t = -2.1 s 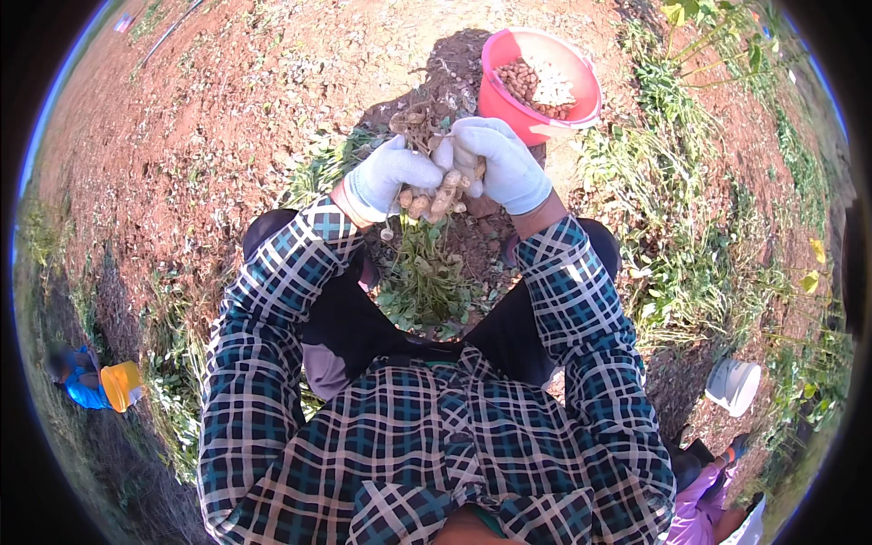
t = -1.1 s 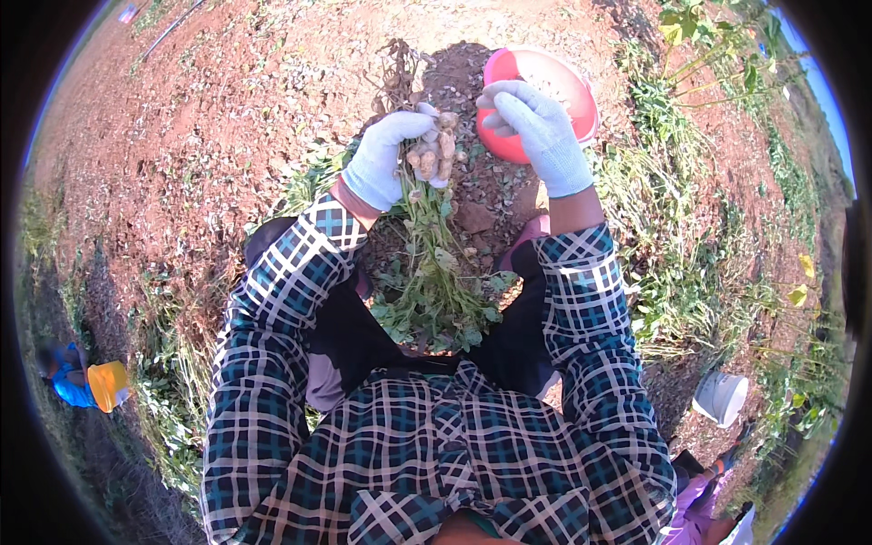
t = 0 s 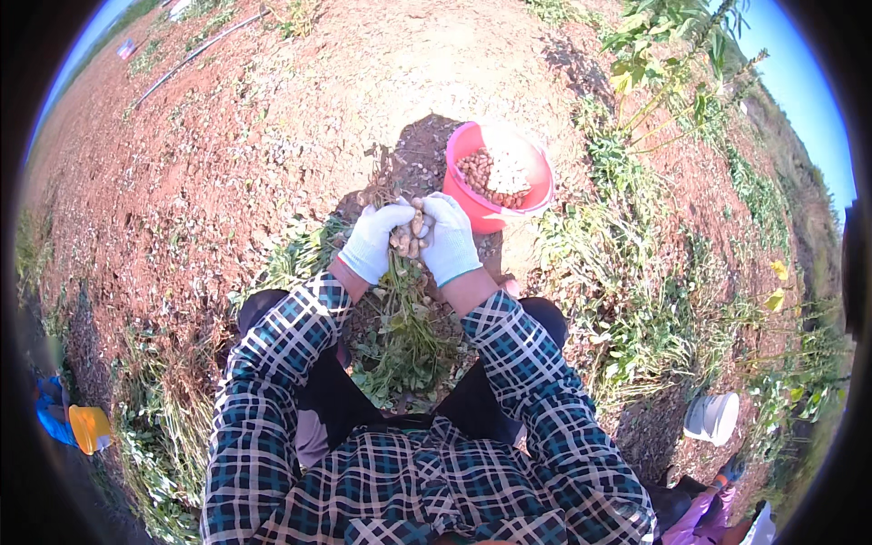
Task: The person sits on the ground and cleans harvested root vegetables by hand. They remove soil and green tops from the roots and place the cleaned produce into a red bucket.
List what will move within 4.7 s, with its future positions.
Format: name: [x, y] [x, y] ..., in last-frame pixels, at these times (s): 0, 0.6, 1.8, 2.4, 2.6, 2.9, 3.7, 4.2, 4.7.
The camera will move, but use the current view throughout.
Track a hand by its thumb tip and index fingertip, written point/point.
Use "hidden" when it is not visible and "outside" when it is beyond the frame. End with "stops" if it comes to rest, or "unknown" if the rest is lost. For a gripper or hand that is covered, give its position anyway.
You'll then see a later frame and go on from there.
leafy peanut plant with pods: [405, 272] [405, 263] [399, 273] [420, 355] [423, 358] [438, 361] [438, 365] [424, 359] [426, 361]
left hand: [405, 210]/[420, 217] [414, 208]/[418, 217] [418, 222]/[420, 234] [418, 303]/[419, 317] [435, 312]/[436, 325] [454, 323]/[459, 325] [458, 330]/[454, 336] [443, 327]/[433, 320] [448, 328]/[441, 331]
right hand: [430, 201]/[430, 200] [445, 182]/[427, 201] [426, 204]/[420, 221] [440, 300]/[435, 312] [460, 318]/[449, 328] [465, 338]/[449, 339] [465, 331]/[455, 333] [446, 333]/[439, 341] [451, 336]/[445, 345]

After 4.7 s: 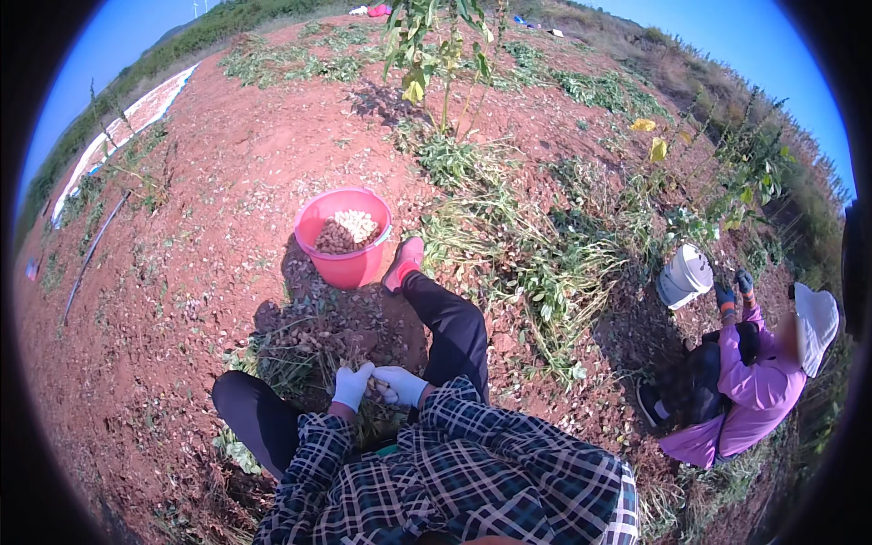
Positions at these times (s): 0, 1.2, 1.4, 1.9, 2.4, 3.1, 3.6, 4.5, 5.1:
leafy peanut plant with pods: [371, 401] [348, 401] [347, 401] [353, 405] [346, 402] [151, 506] hidden hidden hidden
handful of peanut pods: hidden [397, 368] [385, 373] [374, 387] [384, 416] [385, 403] [447, 297] hidden hidden
left hand: [369, 366]/[367, 372] [330, 358]/[336, 368] [333, 360]/[340, 368] [361, 373]/[365, 375] [339, 368]/[334, 371] [129, 477]/[117, 492] [229, 386]/[211, 368] [270, 348]/[260, 330] [264, 351]/[254, 336]
right hand: [374, 370]/[374, 379] [398, 355]/[388, 364] [390, 362]/[378, 363] [374, 379]/[370, 383] [377, 418]/[380, 424] [372, 392]/[372, 397] [451, 276]/[438, 277] [387, 407]/[396, 406] [356, 357]/[372, 356]

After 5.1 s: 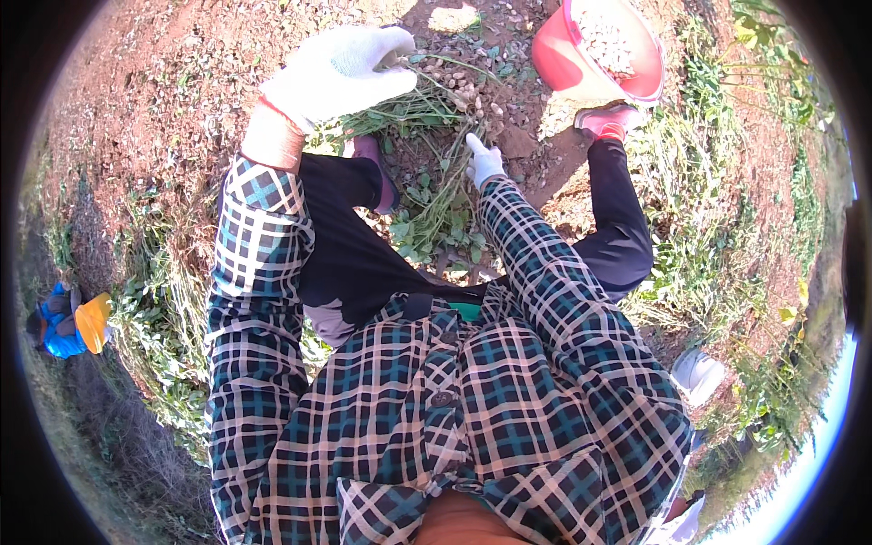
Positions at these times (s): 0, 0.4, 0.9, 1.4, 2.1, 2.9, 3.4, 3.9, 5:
leafy peanut plant with pods: [450, 177] [466, 184] [502, 194] [487, 199] [453, 177] [464, 181] [471, 187] [467, 184] [442, 177]
left hand: [411, 78]/[408, 47] [412, 71]/[408, 43] [486, 183]/[474, 168] [460, 192]/[458, 184] [449, 163]/[428, 156] [455, 151]/[450, 155] [426, 146]/[427, 145] [446, 141]/[429, 149] [415, 165]/[433, 150]
right hand: [468, 137]/[480, 148] [471, 179]/[471, 181] [488, 191]/[483, 189] [473, 175]/[462, 170] [482, 170]/[486, 161] [480, 166]/[459, 162] [447, 182]/[441, 175] [439, 189]/[433, 176] [473, 195]/[467, 189]

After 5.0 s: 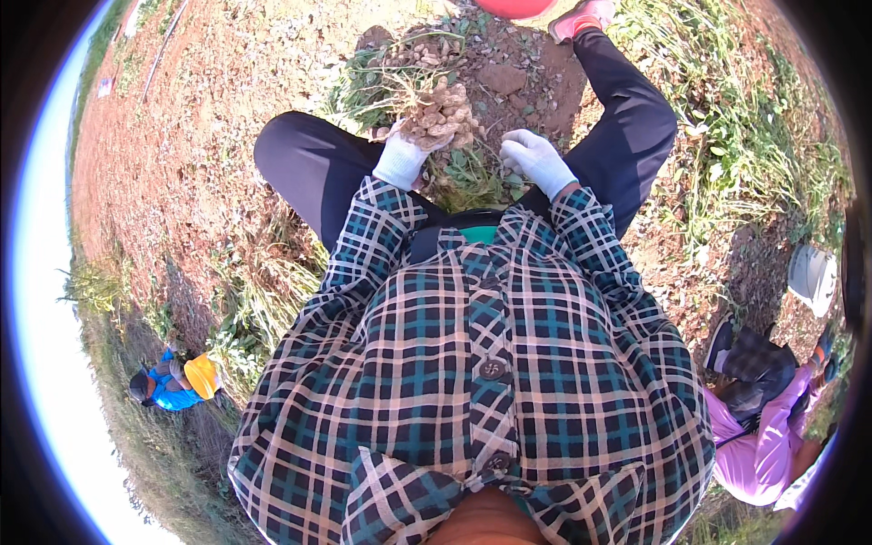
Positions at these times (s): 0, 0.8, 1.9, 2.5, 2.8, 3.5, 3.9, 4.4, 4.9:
leafy peanut plant with pods: [443, 134] [482, 152] [486, 154] [480, 151] [470, 161] [469, 157] [452, 128] [425, 132] [419, 146]
left hand: [436, 138]/[444, 117] [484, 150]/[477, 141] [469, 156]/[469, 129] [468, 162]/[466, 137] [467, 163]/[459, 145] [470, 162]/[461, 138] [441, 140]/[454, 118] [415, 103]/[423, 97] [398, 121]/[415, 105]
right hand: [507, 146]/[502, 144] [464, 137]/[481, 124] unknown

